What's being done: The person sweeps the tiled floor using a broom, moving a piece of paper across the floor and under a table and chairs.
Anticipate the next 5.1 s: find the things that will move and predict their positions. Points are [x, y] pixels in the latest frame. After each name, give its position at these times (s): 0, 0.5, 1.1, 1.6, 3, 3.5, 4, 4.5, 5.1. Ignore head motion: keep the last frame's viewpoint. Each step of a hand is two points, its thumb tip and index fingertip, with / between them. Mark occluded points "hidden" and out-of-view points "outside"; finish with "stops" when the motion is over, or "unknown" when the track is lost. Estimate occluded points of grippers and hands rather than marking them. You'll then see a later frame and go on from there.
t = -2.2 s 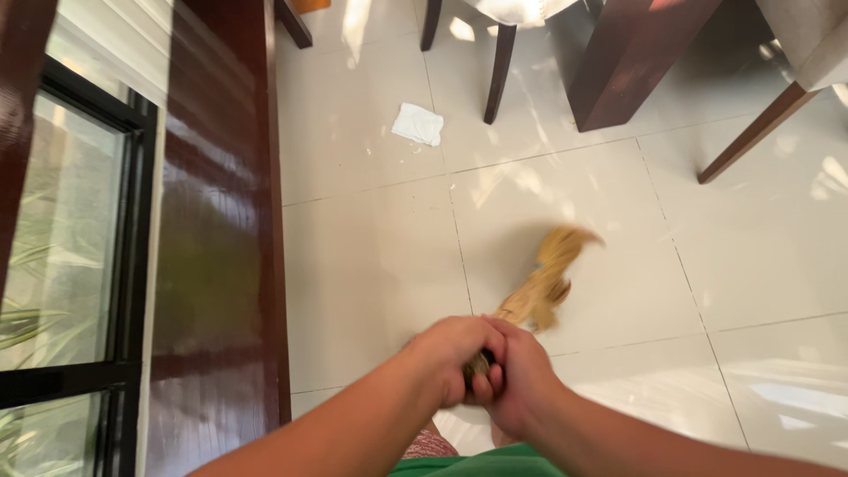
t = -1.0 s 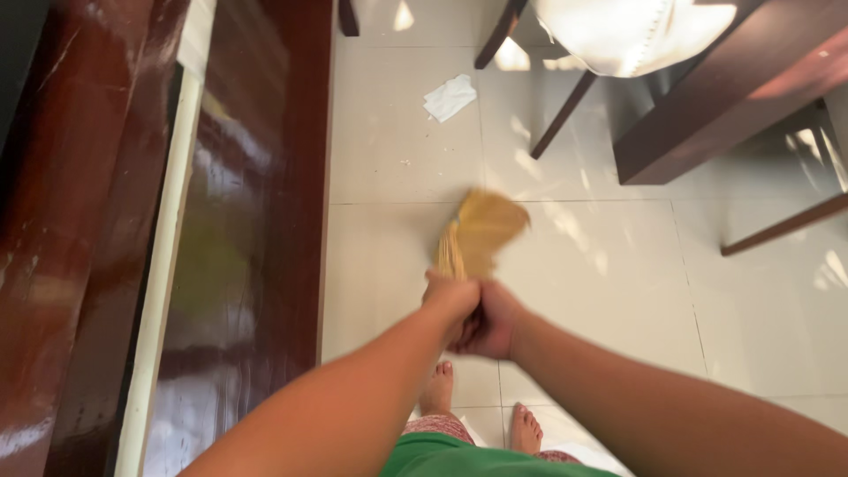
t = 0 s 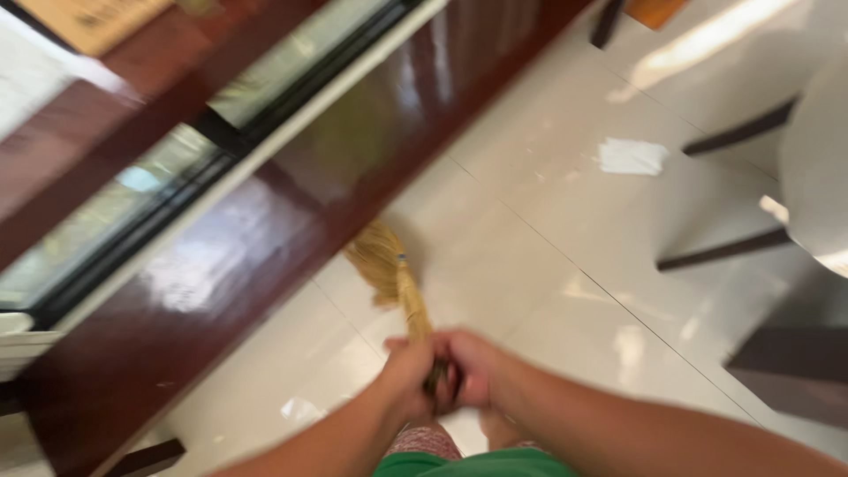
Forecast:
straw broom: [405, 285] [538, 207] outside outside [620, 72] [612, 99] [602, 105] [664, 40] [663, 52]
left hand: [449, 341]/[447, 355] [512, 324]/[493, 288] outside outside [606, 137]/[610, 148] [611, 151]/[618, 166] [612, 177]/[615, 190] [635, 121]/[614, 129] [635, 132]/[649, 141]
right hand: [412, 344]/[388, 347] [490, 306]/[501, 291] outside outside [625, 112]/[593, 122] [640, 109]/[601, 131] [645, 141]/[597, 148] [672, 80]/[627, 96] [667, 93]/[634, 114]

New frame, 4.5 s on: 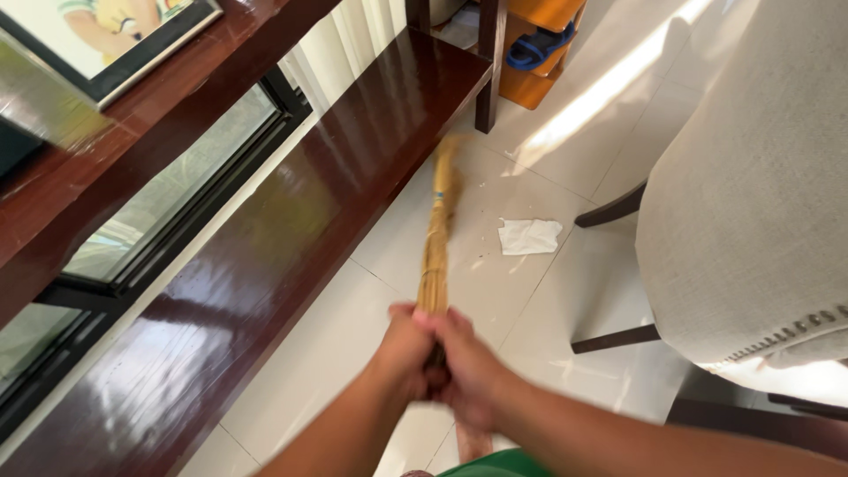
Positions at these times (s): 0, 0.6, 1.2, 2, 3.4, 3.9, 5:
straw broom: [437, 238] [459, 227] [463, 164] [452, 164] [507, 195] [456, 235] [419, 163]
left hand: [436, 309]/[425, 311] [458, 296]/[469, 307] [461, 206]/[460, 212] [467, 216]/[458, 221] [442, 271]/[447, 238] [418, 265]/[412, 269] [437, 231]/[419, 231]
right hand: [421, 313]/[400, 312] [452, 288]/[437, 297] [448, 185]/[438, 207] [456, 206]/[453, 215] [455, 243]/[439, 240] [413, 249]/[410, 255] [425, 206]/[419, 210]

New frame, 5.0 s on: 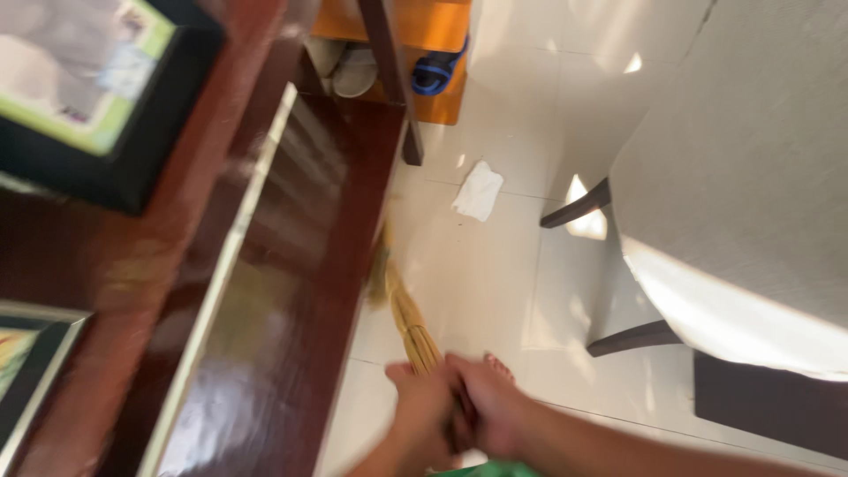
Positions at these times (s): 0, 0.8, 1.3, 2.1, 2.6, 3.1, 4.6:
straw broom: [401, 302] [456, 196] [509, 80] [478, 60] [514, 77] outside outside
white piece of paper: [478, 191] [478, 191] [560, 40] [546, 22] [546, 22] outside outside
left hand: [454, 371]/[431, 372] [479, 278]/[462, 266] [504, 149]/[490, 145] [478, 142]/[459, 131] [511, 121]/[511, 124] [489, 44]/[488, 40] [534, 5]/outside
right hand: [436, 364]/[431, 369] [484, 267]/[471, 268] [497, 138]/[491, 150] [479, 133]/[471, 142] [508, 106]/[500, 112] [494, 21]/[494, 32] [533, 1]/[517, 9]

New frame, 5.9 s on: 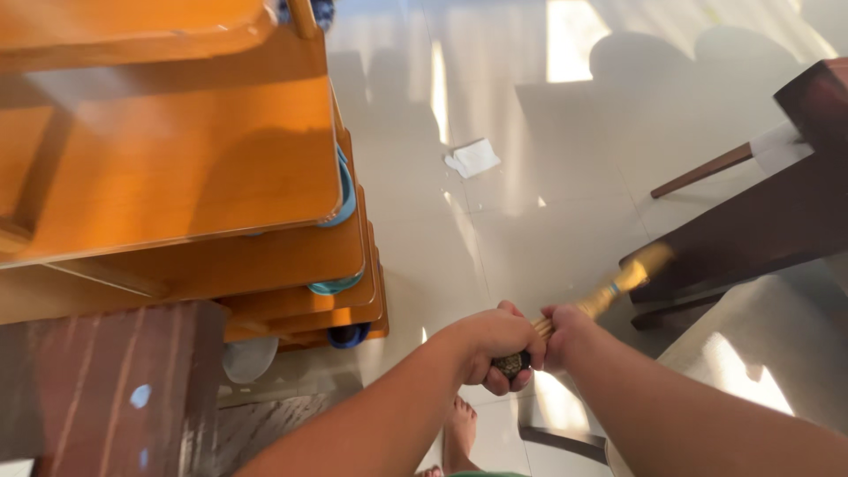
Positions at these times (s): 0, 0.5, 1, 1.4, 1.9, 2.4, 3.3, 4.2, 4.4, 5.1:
straw broom: [596, 302] [543, 254] [630, 283] [575, 226] [665, 231] [576, 144] [610, 318] [610, 250] [550, 214] [553, 240]
left hand: [537, 356]/[520, 319] [569, 325]/[537, 302] [583, 329]/[575, 308] [591, 291]/[571, 276] [611, 279]/[602, 275] [595, 221]/[567, 207] [547, 303]/[538, 306] [566, 284]/[553, 272] [559, 249]/[532, 245] [532, 252]/[521, 244]
right hand: [541, 309]/[516, 322] [563, 308]/[546, 318] [584, 299]/[558, 300] [585, 277]/[566, 281] [618, 259]/[607, 261] [576, 202]/[559, 210] [563, 266]/[546, 278] [575, 275]/[544, 266] [546, 243]/[537, 253] [519, 235]/[510, 238]

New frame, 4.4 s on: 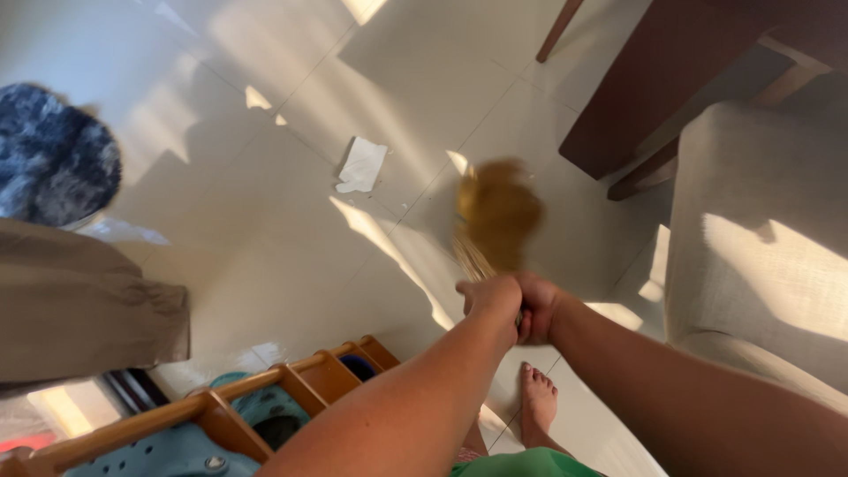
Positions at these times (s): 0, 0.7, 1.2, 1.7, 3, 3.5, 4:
straw broom: [477, 245] [504, 290] [322, 170] [353, 296] [337, 128] [373, 173] [249, 283]
white piece of paper: [362, 164] [362, 164] [362, 164] [362, 164] [310, 67] [284, 47] [284, 47]
left hand: [514, 283]/[486, 289] [494, 320]/[476, 307] [397, 255]/[369, 246] [452, 261]/[444, 283] [414, 195]/[399, 202] [412, 177]/[418, 178] [358, 244]/[336, 278]
right hand: [496, 277]/[497, 298] [468, 315]/[462, 325] [373, 241]/[373, 258] [445, 277]/[445, 291] [399, 187]/[395, 166] [406, 194]/[410, 199] [338, 250]/[345, 264]

